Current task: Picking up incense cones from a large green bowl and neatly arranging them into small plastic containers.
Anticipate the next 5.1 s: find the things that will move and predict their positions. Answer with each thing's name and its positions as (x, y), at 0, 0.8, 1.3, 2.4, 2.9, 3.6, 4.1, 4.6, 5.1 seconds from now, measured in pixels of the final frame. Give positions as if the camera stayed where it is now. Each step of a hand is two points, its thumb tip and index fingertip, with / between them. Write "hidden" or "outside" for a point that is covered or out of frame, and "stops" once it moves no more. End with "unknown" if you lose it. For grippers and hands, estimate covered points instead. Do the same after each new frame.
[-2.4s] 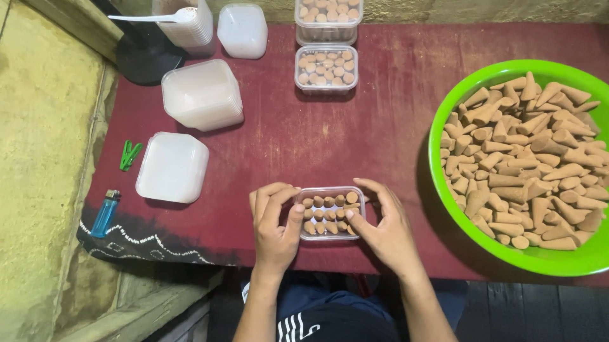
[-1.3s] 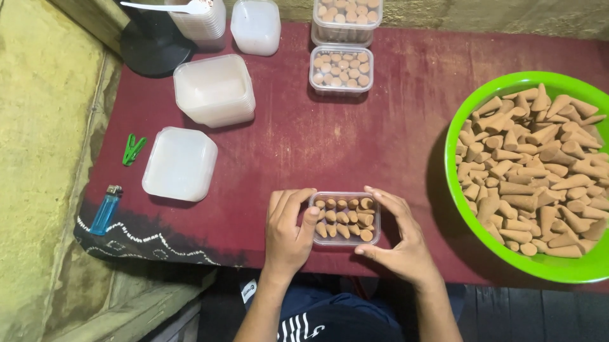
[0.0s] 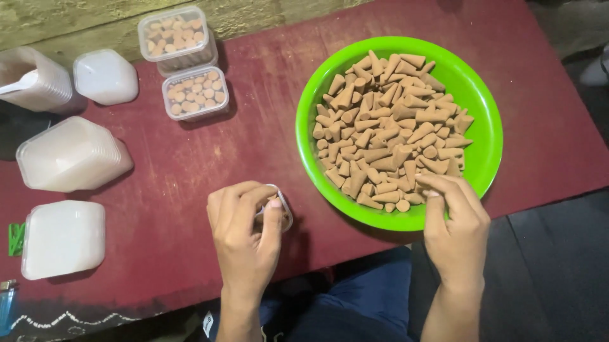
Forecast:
small clear plastic container of incense cones: (271, 209) (254, 219) (213, 233) stops
brown incense cone: hidden hidden hidden hidden hidden (304, 259) (257, 252) (259, 259) (240, 259)
left hand: (271, 198)/(277, 196) (247, 251)/(211, 211) (202, 263)/(171, 227) (356, 234)/(354, 228) (372, 219)/(371, 190) (286, 276)/(288, 260) (230, 273)/(229, 258) (196, 280)/(222, 267) (187, 269)/(210, 276)
right hand: (440, 190)/(420, 179) (279, 251)/(293, 196) (240, 278)/(253, 217) (407, 192)/(413, 169) (395, 217)/(403, 182) (311, 268)/(321, 238) (256, 272)/(249, 246) (252, 274)/(263, 253) (236, 268)/(234, 254)

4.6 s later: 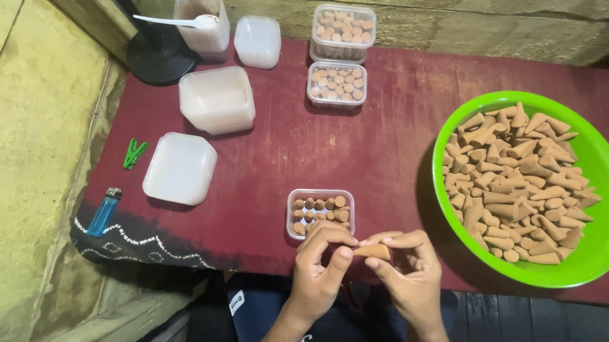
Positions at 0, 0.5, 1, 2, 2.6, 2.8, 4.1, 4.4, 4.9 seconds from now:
brown incense cone: (372, 252) (348, 245) (367, 240) (318, 211) hidden hidden (329, 201) stops
left hand: (350, 249)/(356, 246) (341, 237)/(345, 250) (355, 247)/(351, 245) (310, 211)/(306, 201) (331, 203)/(328, 202) (334, 205)/(329, 204) (290, 225)/(279, 195) (294, 226)/(286, 198) (321, 234)/(324, 232)
right hand: (369, 263)/(389, 247) (343, 252)/(346, 239) (374, 242)/(374, 221) (358, 224)/(355, 213) (355, 220)/(349, 210) (355, 220)/(347, 210) (354, 221)/(352, 207) (359, 222)/(355, 206) (429, 258)/(417, 253)

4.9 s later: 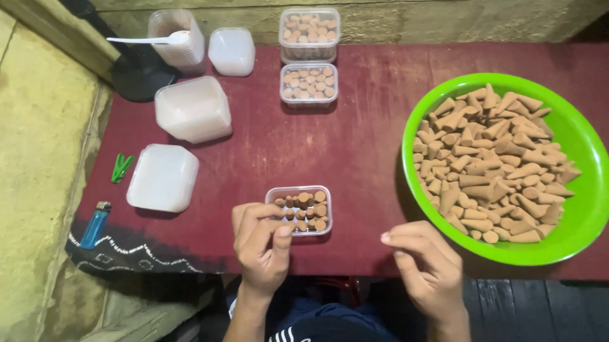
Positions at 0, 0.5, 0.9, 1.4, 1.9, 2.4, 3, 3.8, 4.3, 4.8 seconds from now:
brown incense cone: hidden hidden hidden hidden hidden (429, 248) (322, 259) (326, 246) (328, 239) (328, 234)
left hand: (283, 228)/(292, 228) (460, 207)/(465, 200) (463, 195)/(463, 189) (469, 214)/(460, 205) (460, 190)/(466, 191) (425, 265)/(413, 269) (302, 257)/(314, 262) (284, 243)/(291, 253) (309, 243)/(311, 237) (281, 230)/(291, 225)
right hand: (396, 245)/(385, 241) (510, 216)/(514, 193) (509, 220)/(494, 196) (503, 222)/(494, 193) (479, 221)/(483, 209) (434, 251)/(442, 238) (328, 267)/(331, 265) (332, 250)/(320, 247) (334, 246)/(339, 236) (320, 241)/(326, 231)

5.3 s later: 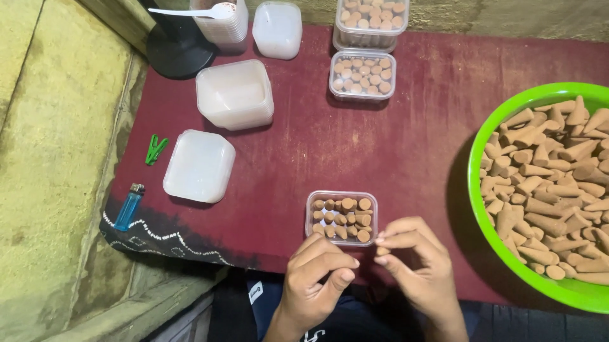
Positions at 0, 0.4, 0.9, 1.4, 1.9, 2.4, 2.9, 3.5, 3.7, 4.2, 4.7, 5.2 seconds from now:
brown incense cone: (376, 246) (376, 245) (344, 228) hidden hidden hidden hidden (346, 230) stops
left hand: (350, 272)/(355, 266) (369, 263)/(363, 245) (338, 232)/(334, 225) (349, 231)/(349, 227) (347, 234)/(346, 230) (349, 245)/(345, 227) (348, 246)/(344, 227) (309, 234)/(301, 196) (309, 233)/(297, 208) (516, 290)/(517, 273) (526, 249)/(518, 251) (525, 255)/(525, 247)
right hand: (379, 255)/(379, 245) (386, 247)/(391, 239) (397, 219)/(391, 212) (374, 221)/(375, 197) (377, 219)/(374, 201) (376, 220)/(373, 202) (376, 220)/(374, 203) (377, 232)/(375, 209) (395, 249)/(389, 231) (601, 272)/(578, 253) (560, 258)/(545, 240) (543, 259)/(537, 236)

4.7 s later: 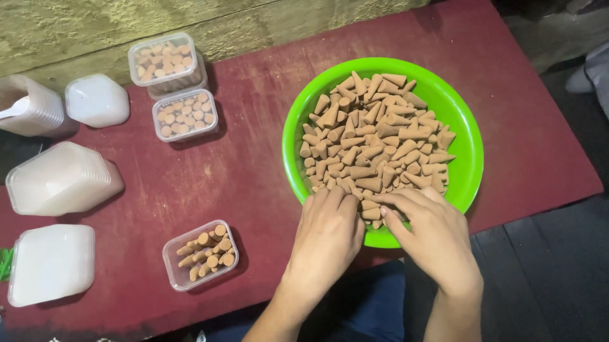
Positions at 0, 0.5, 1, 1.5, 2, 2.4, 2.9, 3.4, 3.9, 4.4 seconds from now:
brown incense cone: hidden hidden (371, 210) (327, 262) (235, 301) (254, 309) (240, 299) (237, 288) (253, 273) (235, 281)
left hand: (356, 214)/(350, 218) (360, 218)/(357, 212) (369, 221)/(364, 207) (312, 271)/(317, 258) (237, 308)/(221, 305) (219, 337)/(233, 325) (217, 311)/(218, 314) (172, 321)/(191, 305) (219, 303)/(221, 291) (223, 294)/(219, 283)
right hand: (385, 210)/(376, 198) (377, 215)/(370, 197) (374, 212)/(375, 205) (336, 264)/(342, 255) (249, 301)/(245, 285) (269, 309)/(271, 298) (247, 311)/(255, 290) (233, 299)/(227, 279) (257, 279)/(256, 266) (248, 281)/(246, 272)

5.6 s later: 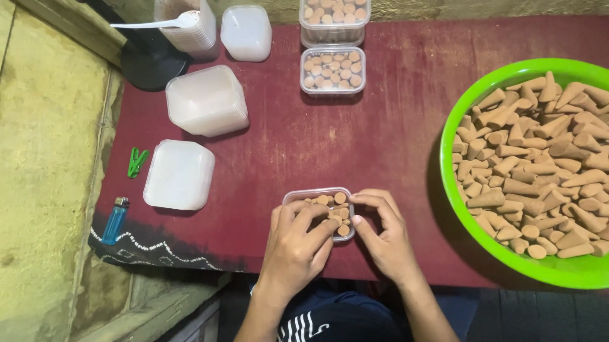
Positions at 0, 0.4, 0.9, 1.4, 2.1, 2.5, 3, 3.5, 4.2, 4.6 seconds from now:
brown incense cone: hidden hidden hidden hidden hidden hidden hidden hidden (484, 229) (430, 286)
left hand: (331, 230)/(337, 224) (297, 220)/(305, 215) (281, 218)/(285, 193) (285, 221)/(287, 192) (279, 222)/(280, 196) (304, 245)/(305, 225) (506, 248)/(492, 250) (505, 216)/(512, 200) (471, 225)/(467, 219) (417, 287)/(413, 273)
right hand: (355, 216)/(351, 201) (340, 220)/(347, 186) (341, 219)/(348, 184) (346, 215)/(351, 184) (372, 214)/(369, 191) (481, 279)/(464, 273) outside (581, 229)/(578, 218) (539, 269)/(560, 242) (430, 296)/(426, 270)

